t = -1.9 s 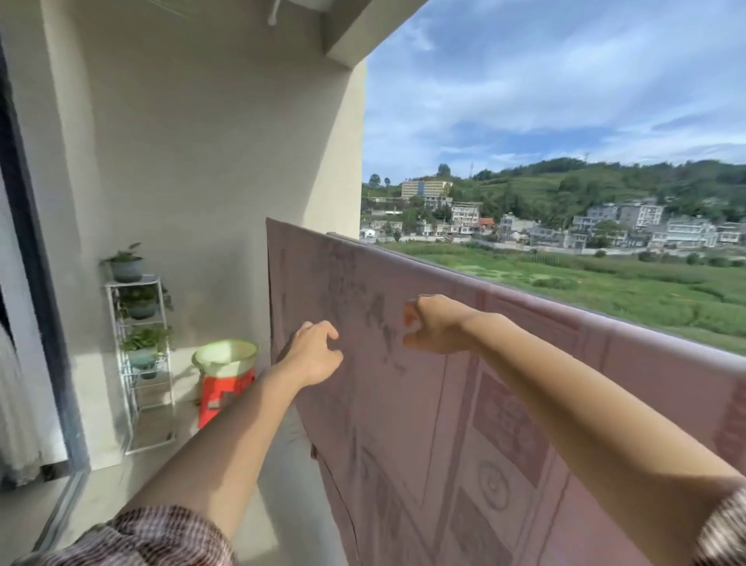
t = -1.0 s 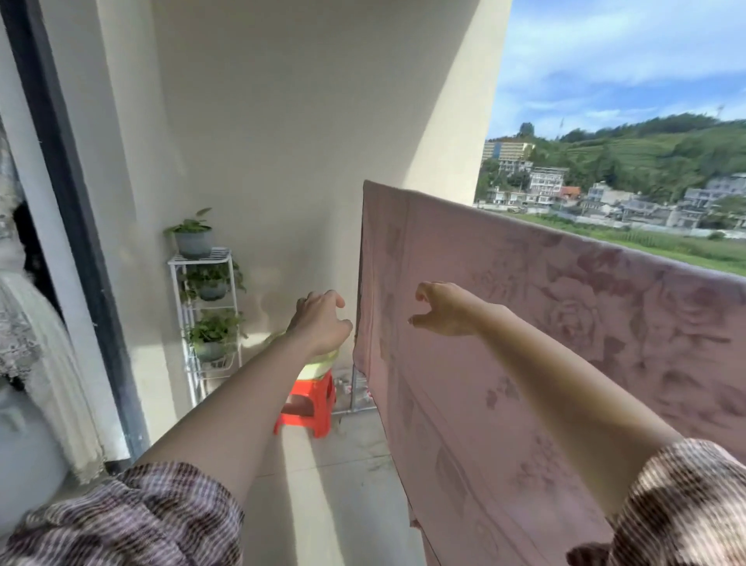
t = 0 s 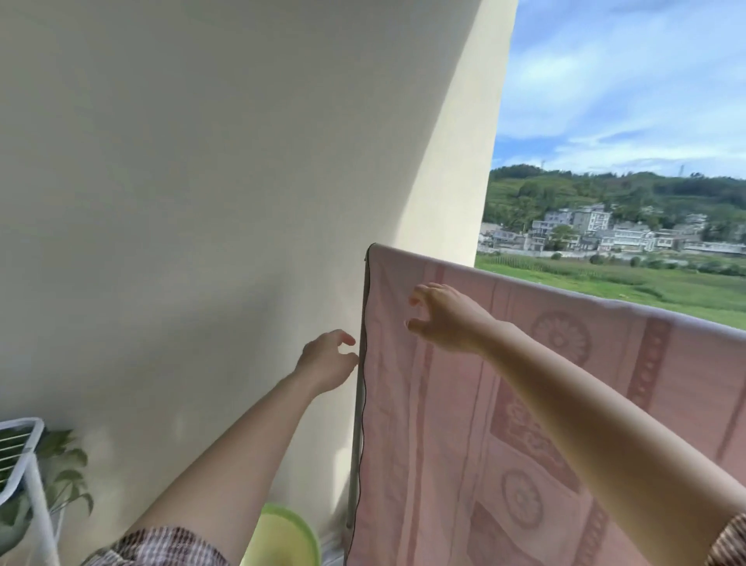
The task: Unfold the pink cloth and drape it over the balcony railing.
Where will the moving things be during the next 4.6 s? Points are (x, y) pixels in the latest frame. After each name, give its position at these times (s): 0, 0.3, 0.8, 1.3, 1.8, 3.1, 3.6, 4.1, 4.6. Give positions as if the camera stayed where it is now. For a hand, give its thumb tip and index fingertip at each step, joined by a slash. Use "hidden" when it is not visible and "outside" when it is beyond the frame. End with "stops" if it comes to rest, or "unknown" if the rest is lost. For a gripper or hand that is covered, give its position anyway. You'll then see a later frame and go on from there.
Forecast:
pink patterned cloth: (536, 438) (447, 359) (413, 345) (396, 351) (399, 352) (414, 347) (454, 369) (521, 424) (563, 461)
left hand: (354, 357)/(356, 342) (366, 296)/(372, 301) (369, 275)/(370, 284) (353, 234)/(353, 239) (359, 251)/(368, 260) (372, 293)/(371, 290) (357, 385)/(382, 372) (403, 420)/(407, 425) (423, 438)/(414, 448)
right hand: (408, 319)/(411, 298) (385, 254)/(388, 242) (381, 244)/(387, 252) (384, 228)/(378, 230) (381, 236)/(386, 240) (372, 288)/(357, 281) (392, 309)/(392, 300) (418, 461)/(419, 464) (541, 392)/(539, 413)

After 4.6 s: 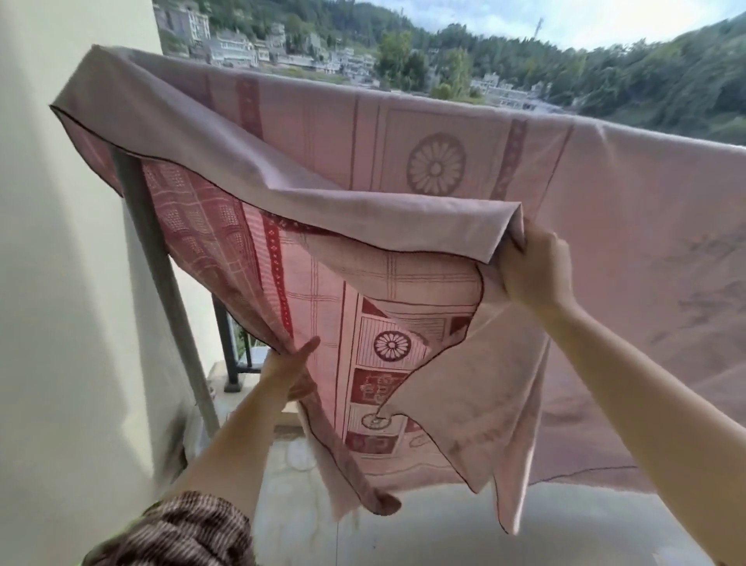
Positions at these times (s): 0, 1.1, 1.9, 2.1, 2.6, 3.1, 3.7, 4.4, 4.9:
pink patterned cloth: (466, 280) (349, 265) (348, 258) (359, 267) (688, 293) stops
left hand: (322, 341)/(303, 357) (159, 274)/(162, 263) (119, 274)/(132, 275) (90, 236)/(104, 225) (485, 336)/(478, 302) outside outside outside outside
right hand: (506, 234)/(514, 253) (164, 375)/(202, 326) (133, 380)/(137, 335) (180, 355)/(180, 339) (516, 350)/(510, 343) outside outside outside outside

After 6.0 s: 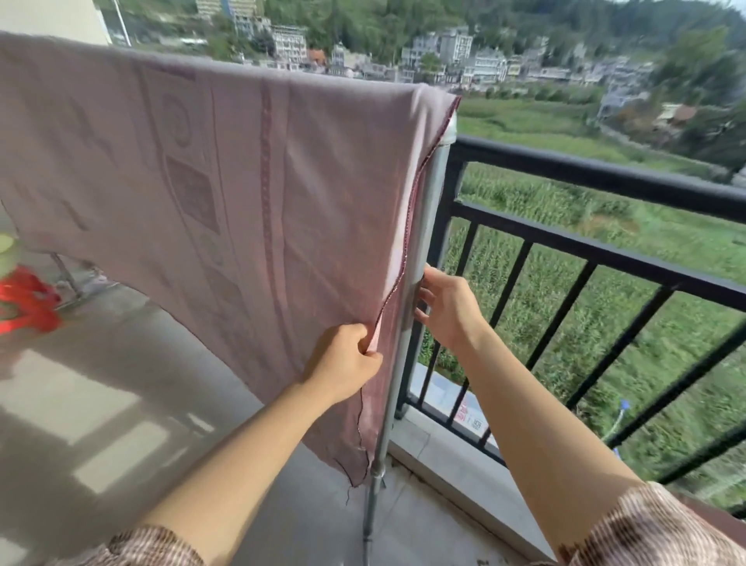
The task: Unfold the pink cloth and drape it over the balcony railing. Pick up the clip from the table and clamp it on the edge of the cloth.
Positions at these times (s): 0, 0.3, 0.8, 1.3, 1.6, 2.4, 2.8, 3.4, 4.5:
pink patterned cloth: (233, 210) (223, 223) (223, 224) (251, 236) (278, 251) hidden hidden (482, 546) (284, 210)
light gray plastic clip: hidden hidden hidden hidden hidden outside outside outside (438, 338)
left hand: (372, 352)/(358, 359) (367, 389)/(356, 390) (448, 168)/(410, 161) (464, 161)/(443, 183) (483, 286)/(468, 300) outside outside outside (377, 321)/(388, 320)
right hand: (417, 274)/(406, 270) (444, 240)/(440, 247) (447, 154)/(435, 145) (488, 150)/(474, 141) (508, 271)/(493, 268) outside outside outside (431, 336)/(425, 339)

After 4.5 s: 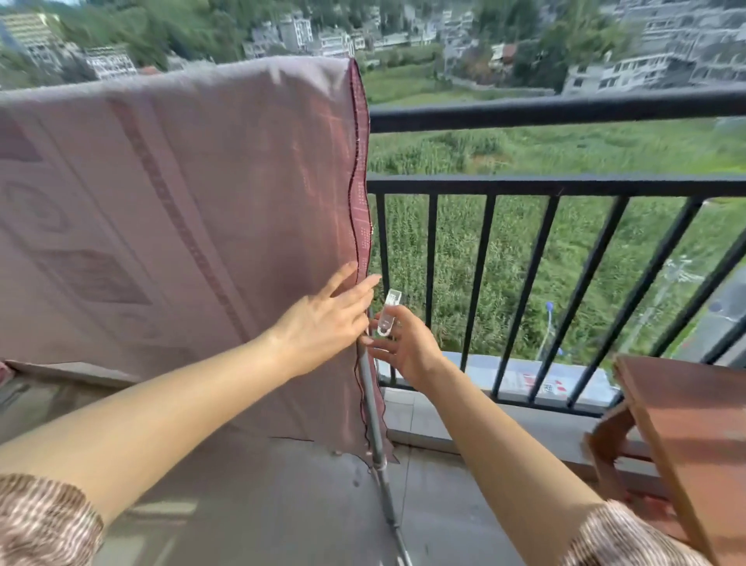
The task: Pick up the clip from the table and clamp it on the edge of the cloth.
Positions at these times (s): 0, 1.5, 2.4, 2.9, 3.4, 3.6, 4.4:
pink patterned cloth: (175, 245) (200, 273) (375, 471) stops
light gray plastic clip: (388, 314) (394, 325) (374, 326) stops
light gray plastic clip: outside outside outside outside outside outside (564, 530)
left hand: (324, 323)/(334, 317) (334, 299)/(342, 307) (501, 402)/(518, 395) outside outside outside (474, 507)/(495, 480)
right hand: (381, 315)/(376, 320) (394, 333)/(418, 330) (539, 451)/(547, 434) outside outside outside (563, 549)/(563, 536)

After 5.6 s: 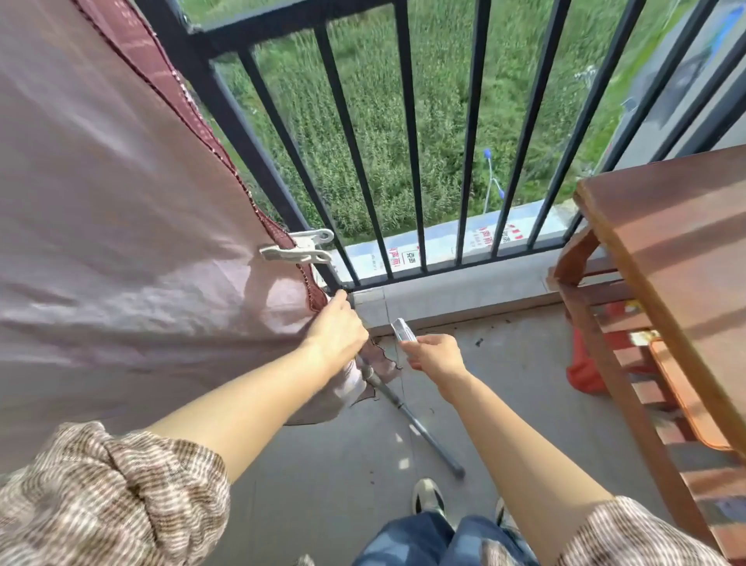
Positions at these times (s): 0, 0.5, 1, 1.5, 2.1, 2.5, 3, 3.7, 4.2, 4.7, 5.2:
pink patterned cloth: (128, 245) (127, 251) (124, 252) (57, 227) stops
light gray plastic clip: (404, 334) (382, 337) (366, 336) hidden hidden hidden hidden (358, 385) hidden hidden hidden
light gray plastic clip: outside outside outside outside outside outside outside (431, 410) outside outside outside
left hand: (352, 325)/(349, 320) (331, 341)/(338, 330) (341, 314)/(348, 316) (404, 335)/(412, 329) outside outside outside (366, 469)/(359, 414) outside outside outside
right hand: (400, 346)/(403, 352) (381, 348)/(398, 350) (366, 346)/(380, 349) (434, 368)/(447, 353) outside outside outside (429, 432)/(449, 450) outside outside outside

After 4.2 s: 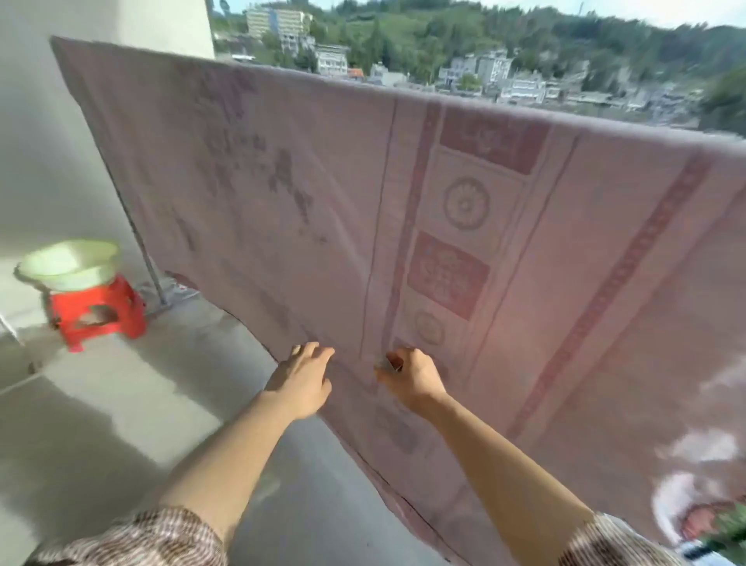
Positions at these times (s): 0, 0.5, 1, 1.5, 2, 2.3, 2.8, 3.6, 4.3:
pink patterned cloth: (350, 245) (350, 245) (350, 245) (350, 245) (350, 245) (350, 245) (80, 97) (100, 98) (93, 85)
light gray plastic clip: (395, 363) (205, 194) (90, 147) (26, 102) (32, 103) (43, 100) (68, 93) (101, 100) (98, 96)
left hand: (327, 374)/(332, 344) (168, 220)/(170, 201) (36, 161)/(29, 146) (7, 107)/(4, 104) (31, 105)/(35, 106) (43, 103)/(44, 108) (68, 93)/(75, 100) (102, 102)/(109, 105) (95, 96)/(106, 102)
right hand: (379, 362)/(393, 381) (203, 202)/(215, 209) (90, 152)/(96, 154) (34, 106)/(43, 116) (41, 105)/(41, 106) (57, 94)/(57, 93) (72, 87)/(69, 89) (82, 86)/(83, 89) (94, 87)/(85, 84)

